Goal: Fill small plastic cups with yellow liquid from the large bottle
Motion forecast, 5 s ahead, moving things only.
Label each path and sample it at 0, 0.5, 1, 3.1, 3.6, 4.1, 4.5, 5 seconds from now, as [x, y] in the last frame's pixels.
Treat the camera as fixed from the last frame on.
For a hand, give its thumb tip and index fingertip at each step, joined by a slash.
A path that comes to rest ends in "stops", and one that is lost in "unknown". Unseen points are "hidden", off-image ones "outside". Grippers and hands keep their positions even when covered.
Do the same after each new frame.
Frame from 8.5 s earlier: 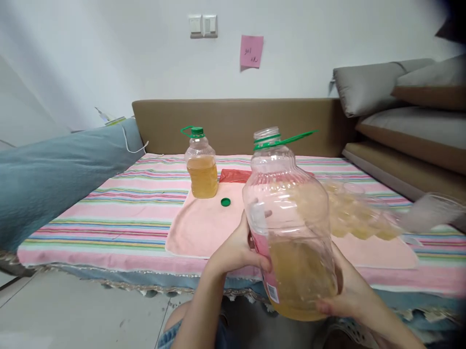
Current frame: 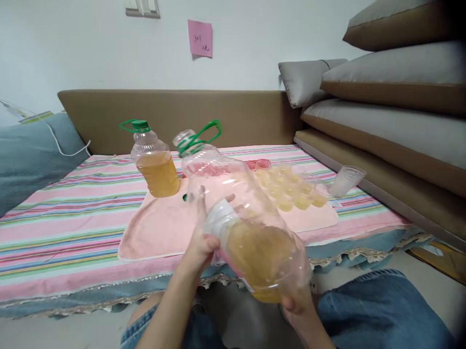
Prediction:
large open plastic bottle with pink label: [244, 221] [147, 195] [133, 198] [133, 193] stops
stack of empty clear plastic cups: [346, 181] [346, 181] [346, 181] [346, 181] [346, 181] [329, 197] [308, 216] [270, 243]
small clear plastic cup: [252, 216] [252, 216] [252, 216] [237, 179] [242, 181] stops
left hand: [216, 240]/[217, 187] [166, 210]/[121, 193] [160, 201]/[95, 198] [244, 181]/[228, 172] [249, 179]/[229, 169] [274, 177]/[255, 164] [264, 195]/[261, 193] [270, 249]/[259, 201]
right hand: [288, 301]/[291, 230] [224, 271]/[230, 244] [255, 271]/[253, 252] unknown

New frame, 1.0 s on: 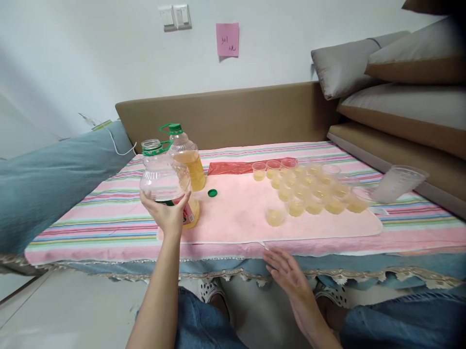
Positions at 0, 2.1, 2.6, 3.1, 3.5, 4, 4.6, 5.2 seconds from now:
stack of empty clear plastic cups: [398, 184] [398, 184] [398, 184] [368, 201] [337, 219] [292, 242] stops
small clear plastic cup: [275, 215] [260, 176] [264, 178] stops
left hand: [189, 193]/[142, 188] [267, 178]/[250, 169] [272, 176]/[251, 166] [299, 174]/[278, 160] [288, 192]/[284, 191] [292, 247]/[282, 198] [295, 238]/[280, 192] [294, 241]/[281, 192]

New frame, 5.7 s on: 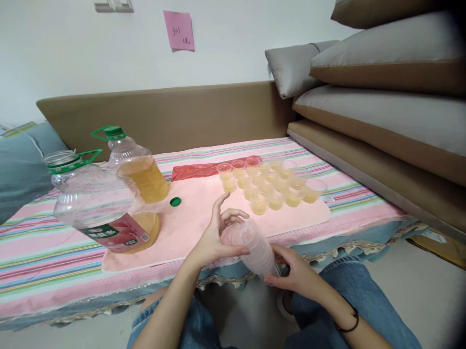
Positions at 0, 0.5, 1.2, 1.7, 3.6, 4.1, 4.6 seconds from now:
stack of empty clear plastic cups: [256, 249] [259, 248] [264, 247] [304, 230] [336, 188] [336, 188] hidden
small clear plastic cup: hidden [230, 222] [244, 233] [220, 204] [233, 221] [233, 221] hidden
left hand: [249, 254]/[230, 194] [234, 237]/[208, 183] [251, 244]/[228, 186] [230, 206]/[201, 183] [209, 219]/[186, 201] [173, 226]/[151, 214] [77, 235]/[67, 234]
right hand: [264, 277]/[257, 251] [269, 273]/[262, 249] [272, 271]/[265, 245] [295, 248]/[295, 229] unknown

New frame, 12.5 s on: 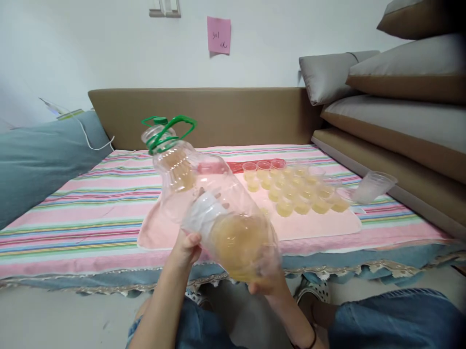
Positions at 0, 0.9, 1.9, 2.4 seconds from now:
large open plastic bottle with pink label: [215, 208] [159, 187] stops
small clear plastic cup: [262, 211] [262, 211] [262, 203] [261, 188]
left hand: [202, 233]/[205, 190] [185, 194]/[132, 193] [269, 206]/[250, 186] [267, 191]/[246, 175]

